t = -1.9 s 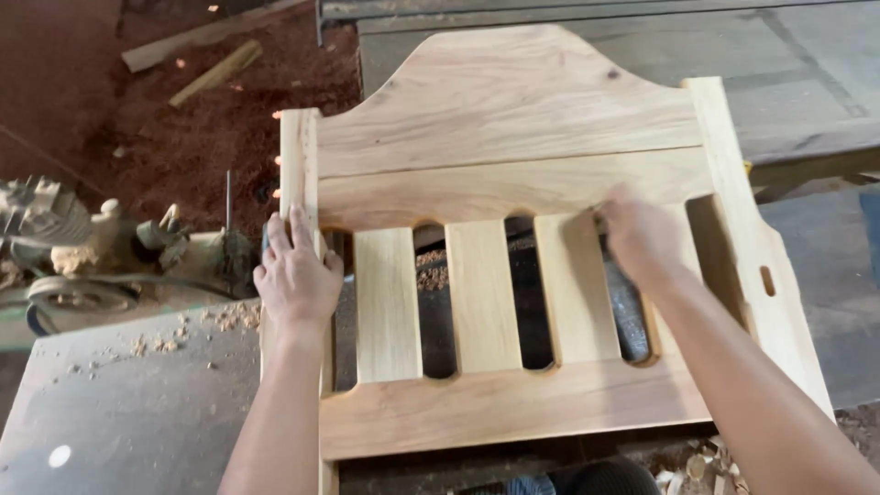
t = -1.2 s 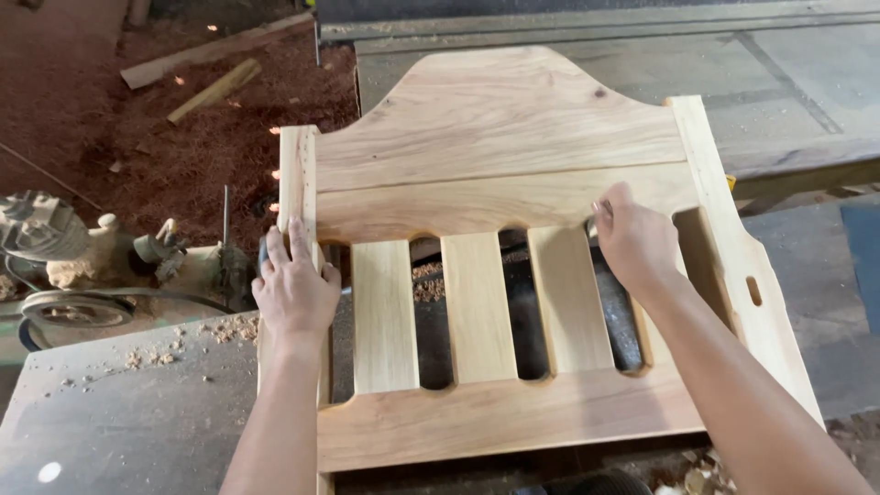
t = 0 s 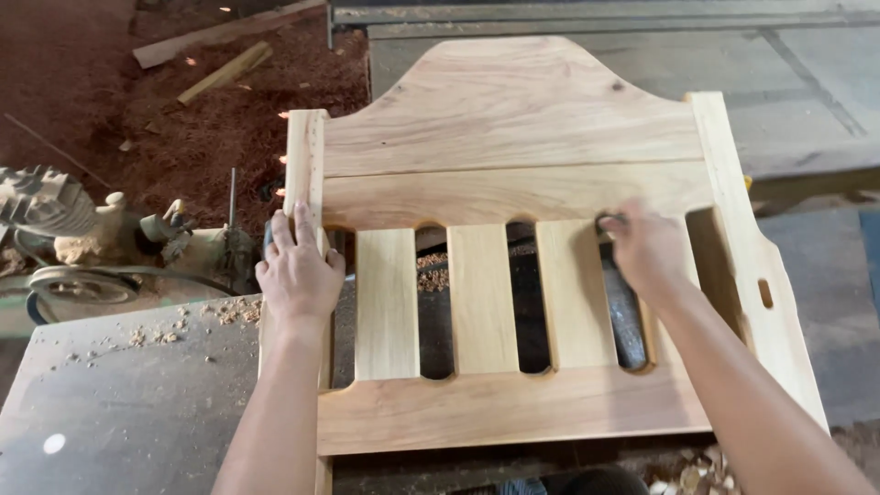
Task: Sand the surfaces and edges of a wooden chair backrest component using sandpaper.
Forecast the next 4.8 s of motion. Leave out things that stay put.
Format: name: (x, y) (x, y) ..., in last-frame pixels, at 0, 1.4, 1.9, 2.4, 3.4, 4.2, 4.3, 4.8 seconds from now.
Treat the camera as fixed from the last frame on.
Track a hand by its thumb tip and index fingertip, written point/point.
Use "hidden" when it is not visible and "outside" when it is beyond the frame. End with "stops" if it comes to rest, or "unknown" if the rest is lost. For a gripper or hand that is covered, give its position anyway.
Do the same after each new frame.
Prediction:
small folded piece of sandpaper: (609, 223) hidden (678, 241) (671, 214) hidden (701, 232) (682, 229) (657, 240)
right hand: (611, 217)/(618, 214) (690, 183)/(697, 177) (608, 221)/(618, 192) (626, 210)/(649, 168) (667, 227)/(676, 207) (681, 224)/(720, 208) (665, 237)/(711, 220) (626, 256)/(678, 235)

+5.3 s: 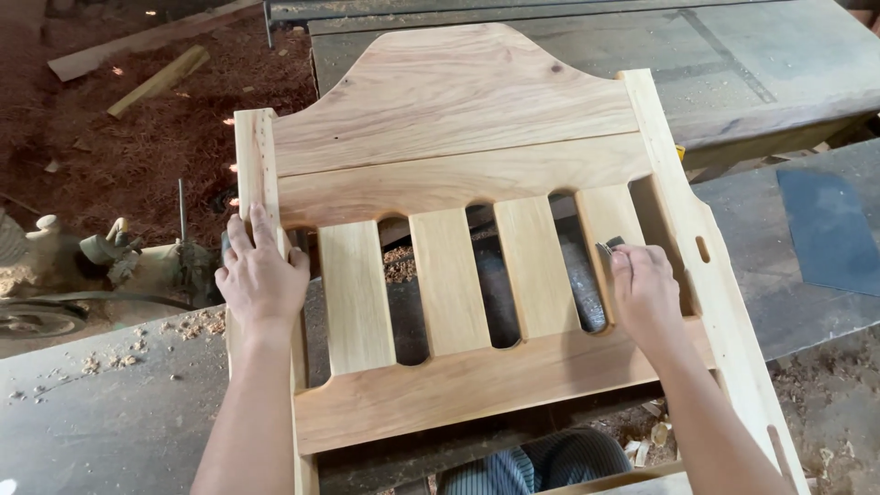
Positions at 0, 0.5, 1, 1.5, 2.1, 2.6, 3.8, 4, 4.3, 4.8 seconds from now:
wooden chair backrest: (458, 242) (456, 241) (455, 243) (455, 242) (456, 245) (452, 245) (516, 251) stops
small folded piece of sandpaper: (610, 247) (596, 255) (604, 253) (598, 219) (598, 231) (599, 247) (744, 284) (739, 282) (736, 281) (742, 276)
left hand: (293, 255)/(248, 205) (288, 255)/(243, 205) (288, 255)/(245, 206) (290, 259)/(244, 207) (291, 258)/(247, 209) (293, 257)/(247, 208) (640, 388)/(652, 330) (633, 309)/(642, 268) (646, 315)/(627, 282) (616, 404)/(639, 354)
right hand: (611, 259)/(619, 256) (586, 276)/(614, 256) (592, 265)/(628, 239) (585, 230)/(629, 191) (589, 241)/(634, 199) (592, 263)/(628, 221) (752, 282)/(761, 281) (743, 282)/(756, 281) (739, 280)/(756, 276) (746, 276)/(758, 273)

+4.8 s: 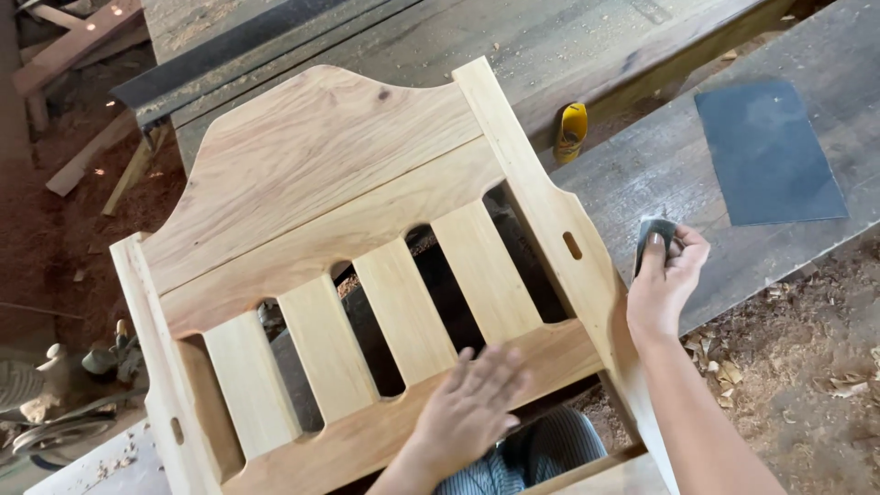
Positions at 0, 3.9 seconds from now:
wooden chair backrest: (410, 278) (402, 259)
left hand: (518, 419)/(525, 366) outside

